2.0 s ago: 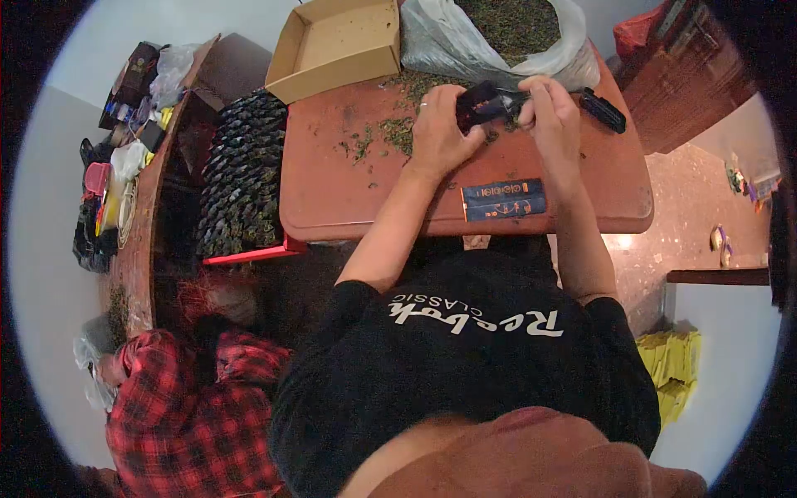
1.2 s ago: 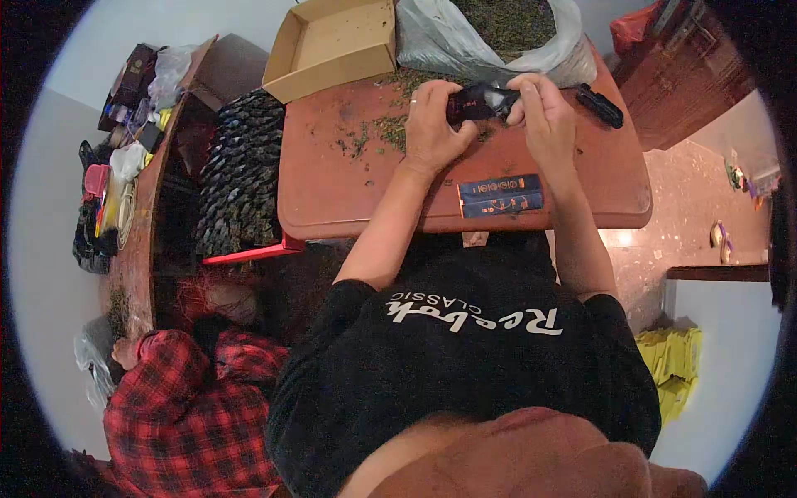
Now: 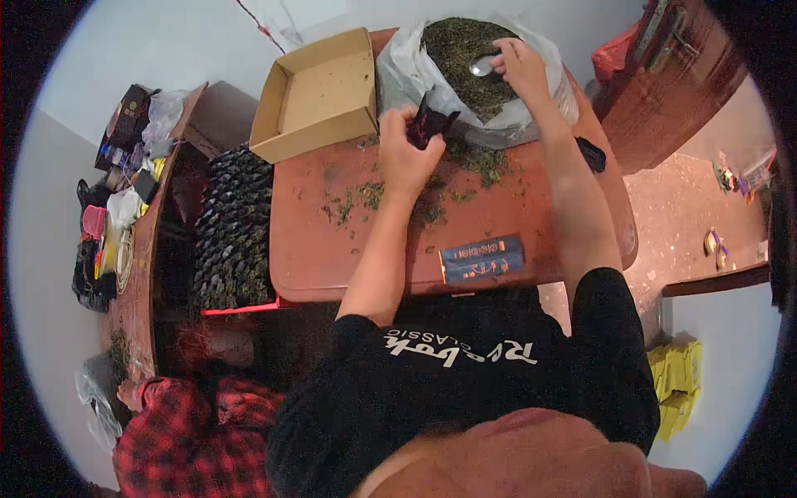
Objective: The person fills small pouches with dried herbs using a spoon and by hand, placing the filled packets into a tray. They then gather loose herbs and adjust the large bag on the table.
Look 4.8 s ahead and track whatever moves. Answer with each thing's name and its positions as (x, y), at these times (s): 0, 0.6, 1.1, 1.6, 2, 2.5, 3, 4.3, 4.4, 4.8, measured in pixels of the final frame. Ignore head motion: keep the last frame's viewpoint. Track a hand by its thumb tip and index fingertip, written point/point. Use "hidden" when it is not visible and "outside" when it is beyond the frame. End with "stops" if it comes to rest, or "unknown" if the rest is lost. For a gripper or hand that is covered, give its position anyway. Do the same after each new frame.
metal spoon: (491, 62) (479, 81) (497, 58) (482, 61) (465, 75) (487, 67) (486, 92) (480, 67) (475, 70) (445, 84)
right hand: (504, 43)/(495, 44) (478, 63)/(471, 70) (501, 44)/(490, 48) (483, 42)/(476, 51) (463, 56)/(458, 62) (496, 42)/(489, 42) (486, 81)/(482, 75) (491, 43)/(480, 51) (479, 45)/(472, 54) (452, 70)/(444, 69)

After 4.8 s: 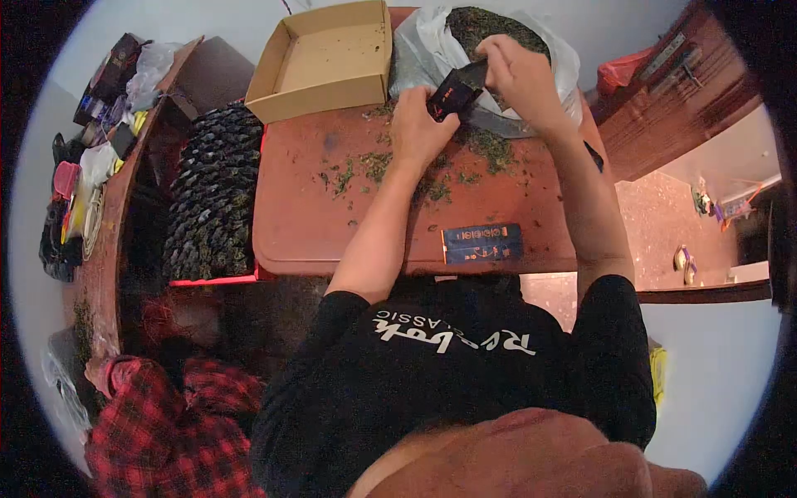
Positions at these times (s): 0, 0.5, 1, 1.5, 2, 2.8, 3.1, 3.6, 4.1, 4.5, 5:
dark foil pouch with orange print: (452, 96) (453, 96) (453, 95) (453, 95) (450, 94) (371, 99) (192, 243) (153, 303) (161, 280) (157, 281) (166, 272)
metal spoon: (481, 66) (493, 80) (511, 69) (496, 72) (529, 89) (572, 115) (590, 151) (585, 152) (583, 149) (581, 146) (574, 150)
left hand: (451, 117)/(432, 95) (452, 116)/(432, 95) (452, 116)/(433, 94) (453, 116)/(433, 95) (453, 117)/(432, 94) (389, 121)/(349, 100) (212, 241)/(186, 243) (165, 297)/(146, 309) (175, 277)/(157, 281) (166, 271)/(143, 278) (169, 267)/(159, 263)
right hand: (491, 54)/(482, 52) (505, 61)/(499, 61) (530, 57)/(519, 56) (512, 49)/(499, 52) (469, 86)/(459, 69) (602, 111)/(592, 102) (613, 152)/(603, 145) (607, 149)/(599, 154) (603, 148)/(592, 143) (599, 141)/(590, 139) (595, 144)/(583, 141)

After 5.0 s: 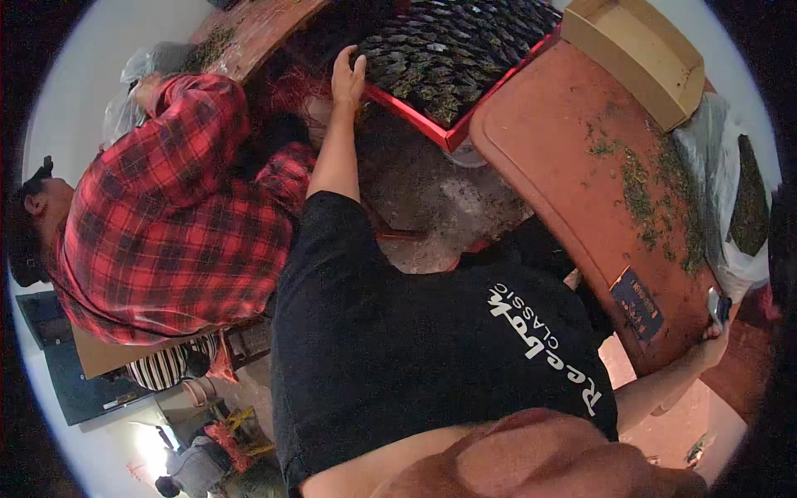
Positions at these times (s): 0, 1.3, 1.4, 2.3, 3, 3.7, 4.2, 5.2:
dark foil pouch with orange print: (636, 304) (636, 304) (638, 307) (708, 252) (705, 246) (702, 248) (697, 244) (695, 243)
metal spoon: (715, 314) (714, 305) (714, 307) (725, 326) (745, 301) (734, 292) (729, 289) (727, 279)
left hand: (363, 56)/(353, 46) (634, 309)/(670, 284) (629, 320)/(669, 301) (704, 271)/(725, 251) (699, 259)/(724, 237) (698, 261)/(717, 240) stops
right hand: (726, 328)/(724, 316) (726, 325)/(725, 313) (726, 325)/(726, 313) (734, 352)/(735, 338) (748, 328)/(750, 314) (740, 310)/(738, 297) (737, 310)/(735, 297) (734, 300)/(731, 286)

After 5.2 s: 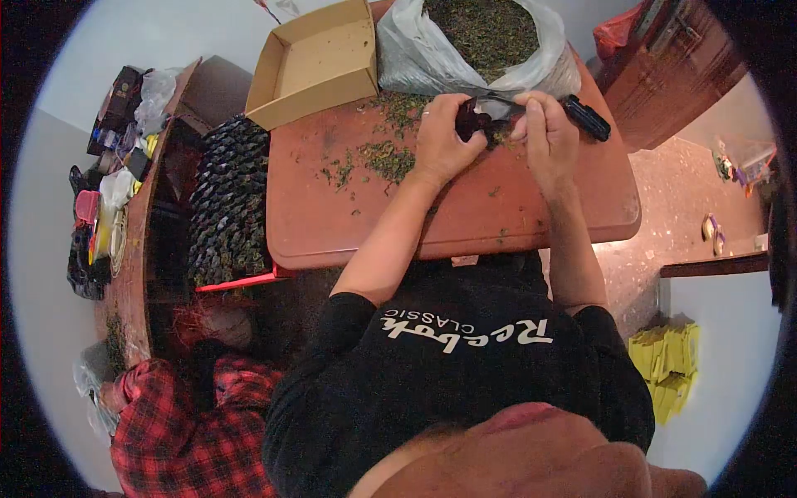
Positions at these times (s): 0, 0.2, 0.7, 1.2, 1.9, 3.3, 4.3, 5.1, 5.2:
dark foil pouch with orange print: (476, 120) (479, 121) (472, 116) (471, 114) (459, 103) stops
metal spoon: (504, 105) (500, 108) (516, 102) (517, 102) (526, 49) (517, 44) hidden (490, 48) (478, 53)
left hand: (476, 132)/(466, 102) (478, 133)/(467, 102) (470, 130)/(459, 97) (467, 127)/(457, 96) (458, 117)/(443, 89) stops
right hand: (530, 103)/(518, 100) (521, 106)/(508, 104) (544, 100)/(530, 95) (544, 103)/(532, 94) (546, 40)/(535, 36) (530, 28)/(517, 32) (477, 64)/(473, 64) (488, 42)/(491, 36) (470, 45)/(477, 41)

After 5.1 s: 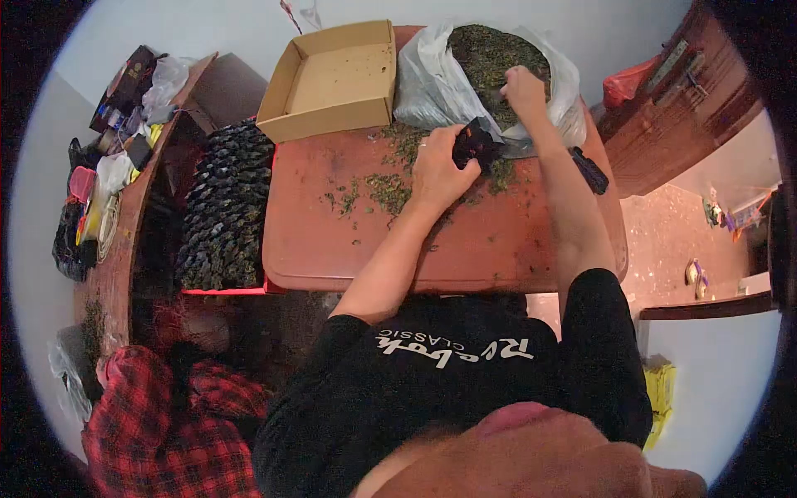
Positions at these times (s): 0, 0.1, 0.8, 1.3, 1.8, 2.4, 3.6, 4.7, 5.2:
metal spoon: (506, 92) (493, 95) (518, 90) (531, 103) (504, 119) (529, 93) (530, 95) (549, 116) (578, 164)
right hand: (504, 86)/(508, 80) (486, 86)/(494, 83) (534, 77)/(523, 76) (548, 83)/(536, 86) (517, 99)/(511, 98) (544, 75)/(539, 74) (549, 78)/(537, 79) (576, 117)/(565, 108) (599, 163)/(594, 152)

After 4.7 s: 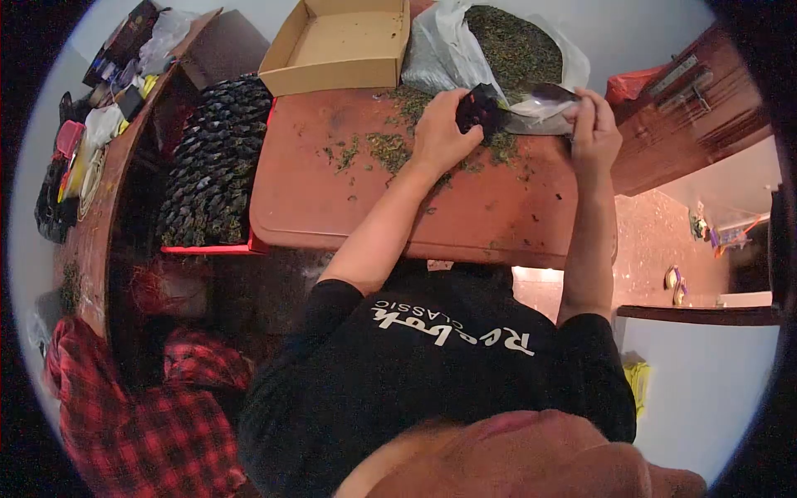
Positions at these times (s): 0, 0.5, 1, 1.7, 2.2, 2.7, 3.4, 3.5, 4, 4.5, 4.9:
dark foil pouch with orange print: (479, 111) (481, 114) (433, 94) (184, 278) (170, 254) (166, 251) (180, 237) (175, 234) hidden hidden hidden
metal spoon: (560, 95) (578, 149) (576, 152) (571, 148) (567, 147) (563, 147) (557, 147) stops
left hand: (476, 128)/(463, 93) (478, 131)/(466, 98) (450, 121)/(416, 82) (199, 269)/(178, 271) (185, 251)/(155, 253) (182, 247)/(154, 247) (195, 237)/(165, 230) (186, 233)/(157, 228) (195, 223)/(183, 216) (191, 210)/(181, 204) (442, 198)/(443, 166)
right hand: (586, 100)/(576, 90) (600, 150)/(595, 139) (600, 152)/(592, 144) (596, 149)/(590, 142) (589, 146)/(582, 139) (586, 147)/(579, 140) (567, 153)/(571, 139) (579, 147)/(575, 138) (580, 146)/(571, 143) stops

